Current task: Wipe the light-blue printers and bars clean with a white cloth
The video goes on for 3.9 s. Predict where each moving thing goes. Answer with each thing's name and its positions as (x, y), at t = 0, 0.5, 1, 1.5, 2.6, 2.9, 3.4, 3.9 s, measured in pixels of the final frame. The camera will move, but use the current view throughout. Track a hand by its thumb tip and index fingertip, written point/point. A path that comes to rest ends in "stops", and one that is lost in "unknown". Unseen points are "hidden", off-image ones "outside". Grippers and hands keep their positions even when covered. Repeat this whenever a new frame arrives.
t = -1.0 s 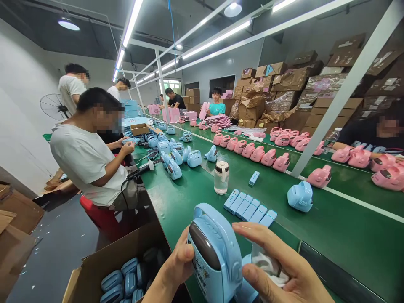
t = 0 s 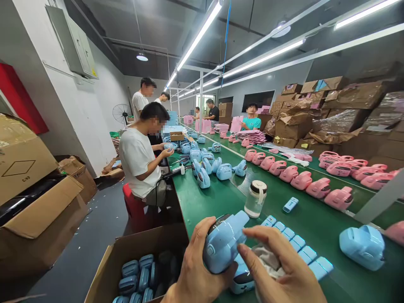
light-blue printer with handle: (225, 242) (220, 253) (196, 225) (188, 202) (187, 185) (186, 184) (174, 185) (180, 179)
crumpled white cloth: (268, 263) (260, 253) (217, 221) (194, 195) (185, 176) (188, 179) (193, 183) hidden
left hand: (229, 260)/(215, 221) (224, 274)/(216, 227) (206, 239)/(189, 208) (197, 211)/(180, 193) (197, 194)/(181, 179) (194, 192)/(179, 179) (171, 185)/(170, 180) (185, 184)/(174, 176)
right hand: (244, 245)/(244, 228) (240, 248)/(230, 229) (203, 218)/(205, 215) (185, 196)/(190, 196) (181, 178)/(182, 178) (181, 178)/(181, 177) (184, 177)/(183, 177) (186, 176)/(180, 172)

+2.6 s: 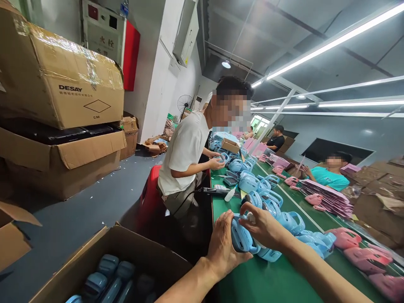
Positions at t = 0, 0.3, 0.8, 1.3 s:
light-blue printer with handle: (243, 235) (241, 231) (224, 222) (232, 213)
crumpled white cloth: (249, 219) (252, 227) (255, 240) hidden
left hand: (249, 258)/(234, 215) (248, 255)/(231, 211) (225, 223)/(217, 205) (239, 228)/(223, 201)
right hand: (241, 219)/(241, 217) (238, 215)/(238, 214) (242, 216)/(239, 214) (247, 217)/(238, 204)

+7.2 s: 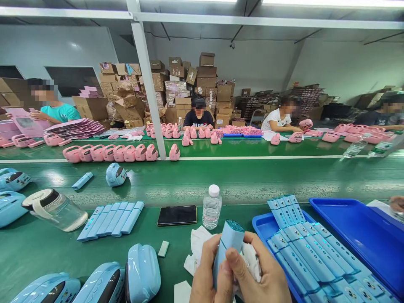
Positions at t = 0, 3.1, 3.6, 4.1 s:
light-blue printer with handle: (143, 273) (155, 295) outside outside
light-blue bar: (228, 251) (161, 182) stops
crumpled white cloth: (249, 263) hidden hidden (227, 291)
left hand: (225, 254)/(227, 238) (151, 292)/(157, 262) unknown

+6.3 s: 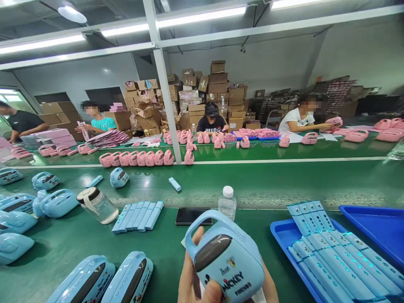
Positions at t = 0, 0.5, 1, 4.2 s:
light-blue printer with handle: (226, 259) (182, 207) (189, 180) (180, 180)
left hand: (209, 275)/(200, 234) (185, 191)/(181, 187) (202, 178)/(194, 166) unknown

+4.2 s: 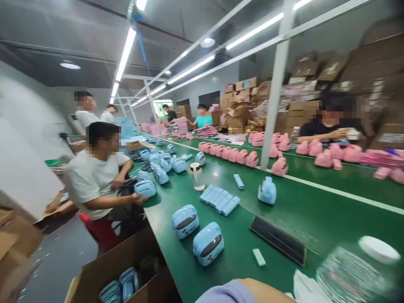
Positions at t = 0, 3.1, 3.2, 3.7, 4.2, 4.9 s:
crumpled white cloth: hidden hidden hidden (277, 290) (296, 293) (276, 267)
clear plastic bottle with white cap: (353, 274) (353, 274) (353, 274) (353, 274) (353, 274) (326, 275)

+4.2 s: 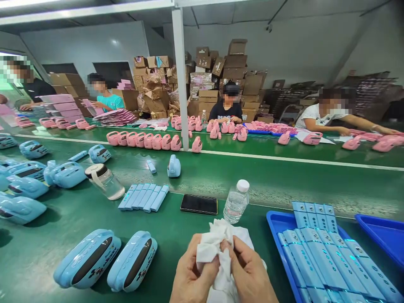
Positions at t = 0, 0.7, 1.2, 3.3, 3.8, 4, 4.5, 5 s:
light-blue printer with handle: (133, 262) (133, 262) (133, 262) (133, 262) (142, 258) (168, 244) (176, 248) (176, 263)
crumpled white cloth: (215, 250) (201, 238) (202, 237) hidden (200, 232) (167, 259) (202, 228) (201, 233)
clear plastic bottle with white cap: (236, 202) (229, 219) (247, 213) (226, 194) stops
left hand: (217, 250)/(214, 232) (206, 244)/(210, 225) (206, 240)/(208, 224) unknown
right hand: (221, 240)/(218, 248) (234, 223)/(224, 199) (247, 223)/(222, 205) unknown

